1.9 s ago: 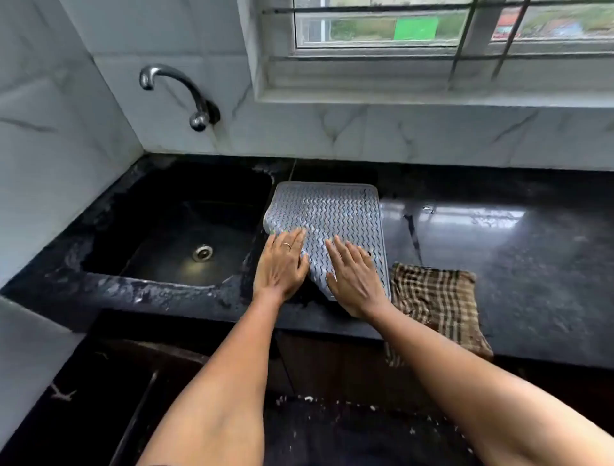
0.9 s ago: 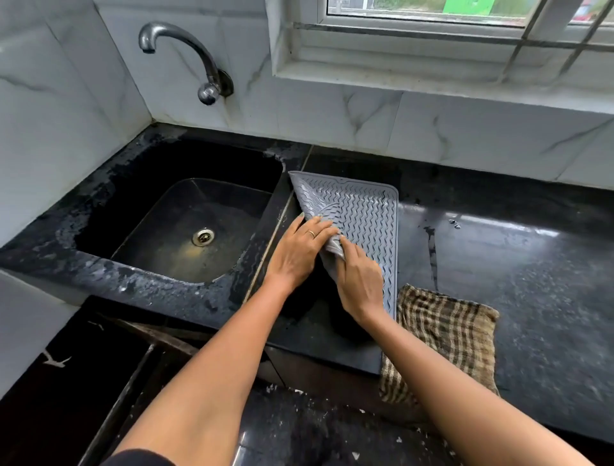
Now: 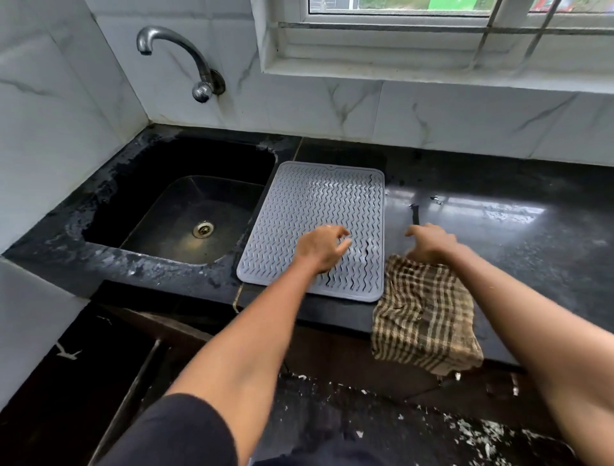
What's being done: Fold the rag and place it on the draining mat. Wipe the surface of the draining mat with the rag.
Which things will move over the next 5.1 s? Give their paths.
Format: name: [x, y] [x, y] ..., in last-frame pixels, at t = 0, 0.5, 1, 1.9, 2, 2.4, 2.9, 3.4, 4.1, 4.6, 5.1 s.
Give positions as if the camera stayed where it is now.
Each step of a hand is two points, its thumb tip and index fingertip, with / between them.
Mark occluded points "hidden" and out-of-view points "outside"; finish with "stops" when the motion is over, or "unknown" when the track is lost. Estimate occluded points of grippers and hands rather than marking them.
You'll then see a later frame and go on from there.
brown checked rag: [426, 313] [428, 317] [363, 139] [320, 216] [325, 218] [321, 214] [306, 188] [356, 173] [367, 173] [337, 175] [400, 161]
left hand: [351, 237]/[346, 233] [409, 272]/[395, 268] [348, 114]/[345, 102] [295, 189]/[290, 175] [311, 211]/[307, 191] [314, 236]/[312, 208] [300, 172]/[325, 180] [337, 184]/[333, 170] [336, 193]/[328, 173] [335, 192]/[329, 174] [352, 201]/[360, 183]
right hand: [408, 254]/[406, 232] [431, 292]/[442, 278] [387, 128]/[405, 126] [350, 176]/[339, 165] [324, 199]/[323, 187] [326, 246]/[320, 208] [298, 206]/[299, 174] [355, 177]/[355, 154] [370, 172]/[356, 165] [342, 177]/[332, 168] [409, 165]/[401, 148]

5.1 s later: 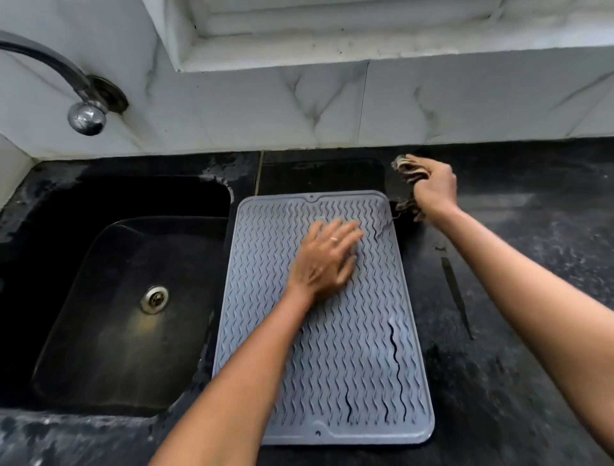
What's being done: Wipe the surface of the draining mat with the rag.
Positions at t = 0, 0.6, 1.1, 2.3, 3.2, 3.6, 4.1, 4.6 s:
brown checked rag: [411, 181] [392, 181] [374, 239] [384, 222] [364, 243] [388, 357] [381, 292] [375, 378]
left hand: [355, 254]/[360, 224] [371, 224]/[372, 200] [370, 225]/[370, 199] [356, 214]/[360, 198] [336, 260]/[330, 234] [333, 265]/[329, 239] [331, 294]/[324, 265] [330, 295]/[325, 265]
right hand: [425, 185]/[409, 158] [409, 188]/[398, 162] [388, 237]/[379, 224] [393, 219]/[377, 211] [382, 248]/[364, 230] [386, 356]/[378, 362] [375, 298]/[364, 274] [402, 375]/[371, 358]

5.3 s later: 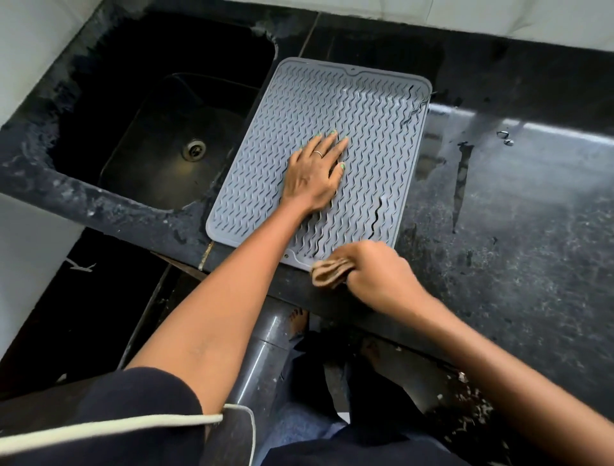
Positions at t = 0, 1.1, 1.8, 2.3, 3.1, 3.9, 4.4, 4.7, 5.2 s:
brown checked rag: [333, 272] [334, 182] [344, 173] [359, 109] [346, 143] [331, 220] [332, 160] [316, 232] [347, 58]
left hand: [340, 161]/[343, 136] [340, 89]/[343, 64] [340, 90]/[344, 64] [331, 116]/[333, 88] [322, 138]/[326, 108] [319, 152]/[322, 123] [314, 146]/[316, 121] [312, 143]/[312, 116] [317, 80]/[321, 57]
right hand: [357, 272]/[326, 265] [339, 183]/[326, 170] [342, 182]/[338, 158] [364, 121]/[356, 104] [354, 151]/[346, 137] [337, 222]/[326, 219] [346, 170]/[338, 142] [319, 227]/[309, 220] [362, 82]/[353, 39]

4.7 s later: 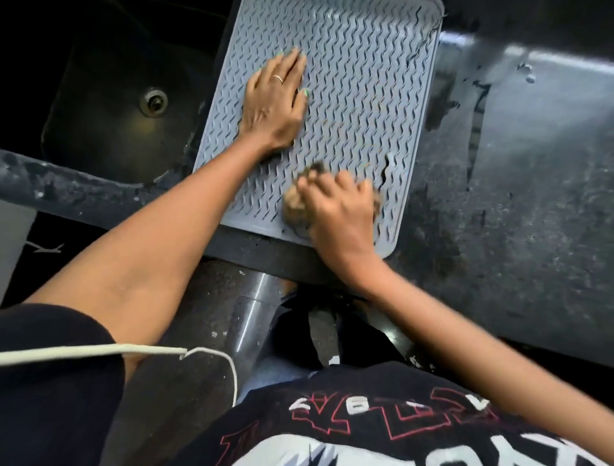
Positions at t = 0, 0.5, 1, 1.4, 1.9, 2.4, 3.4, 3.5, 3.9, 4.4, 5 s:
brown checked rag: [319, 200] outside [313, 109] [352, 2] [320, 25] [306, 113] hidden hidden hidden [304, 130] [305, 125]
left hand: [302, 88]/[300, 52] [301, 1]/outside outside outside outside outside unknown
right hand: [322, 194]/[308, 186] [362, 1]/outside [322, 107]/[305, 94] [360, 7]/outside [336, 20]/[319, 10] [308, 104]/[282, 97] unknown

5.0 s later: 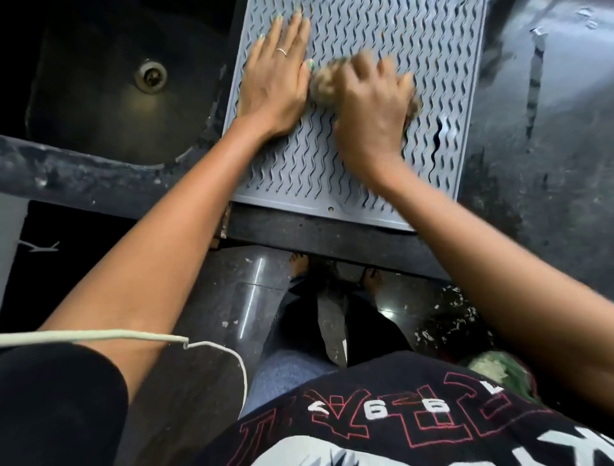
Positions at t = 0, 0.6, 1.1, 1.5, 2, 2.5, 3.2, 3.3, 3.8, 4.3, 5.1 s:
brown checked rag: [347, 86] [352, 69] outside [317, 35] [308, 15] outside [332, 8] [322, 63] [342, 34] [322, 90] [327, 169]
left hand: [306, 60]/[302, 16] [295, 25]/outside outside outside outside outside outside outside outside [302, 43]/outside [307, 29]/outside
right hand: [360, 93]/[345, 72] [378, 74]/[352, 59] outside [333, 20]/[314, 28] [318, 9]/[301, 8] outside [345, 10]/outside [327, 57]/[320, 54] [349, 44]/[334, 2] [344, 90]/[322, 78] [328, 190]/[302, 159]

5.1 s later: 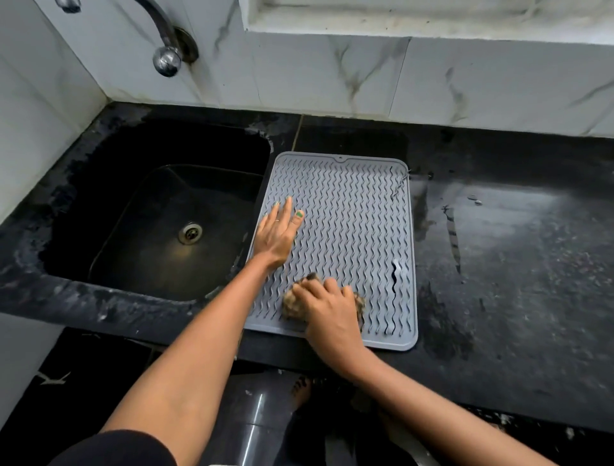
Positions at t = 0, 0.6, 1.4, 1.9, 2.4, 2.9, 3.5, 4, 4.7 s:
brown checked rag: [315, 300] [364, 263] [339, 175] [310, 168] [287, 160] [282, 214] [284, 224] [289, 211] [274, 319]
left hand: [299, 214]/[289, 196] [306, 223]/[289, 197] [291, 155]/[292, 157] [285, 161]/[281, 160] [294, 148]/[286, 147] [294, 155]/[290, 149] [292, 154]/[287, 149] [289, 180]/[294, 167] [279, 188]/[294, 160]
right hand: [316, 316]/[297, 294] [386, 235]/[390, 208] [344, 175]/[336, 153] [301, 172]/[293, 153] [284, 166]/[273, 158] [257, 216]/[260, 211] [264, 231]/[262, 232] [275, 214]/[269, 206] [258, 337]/[237, 340]

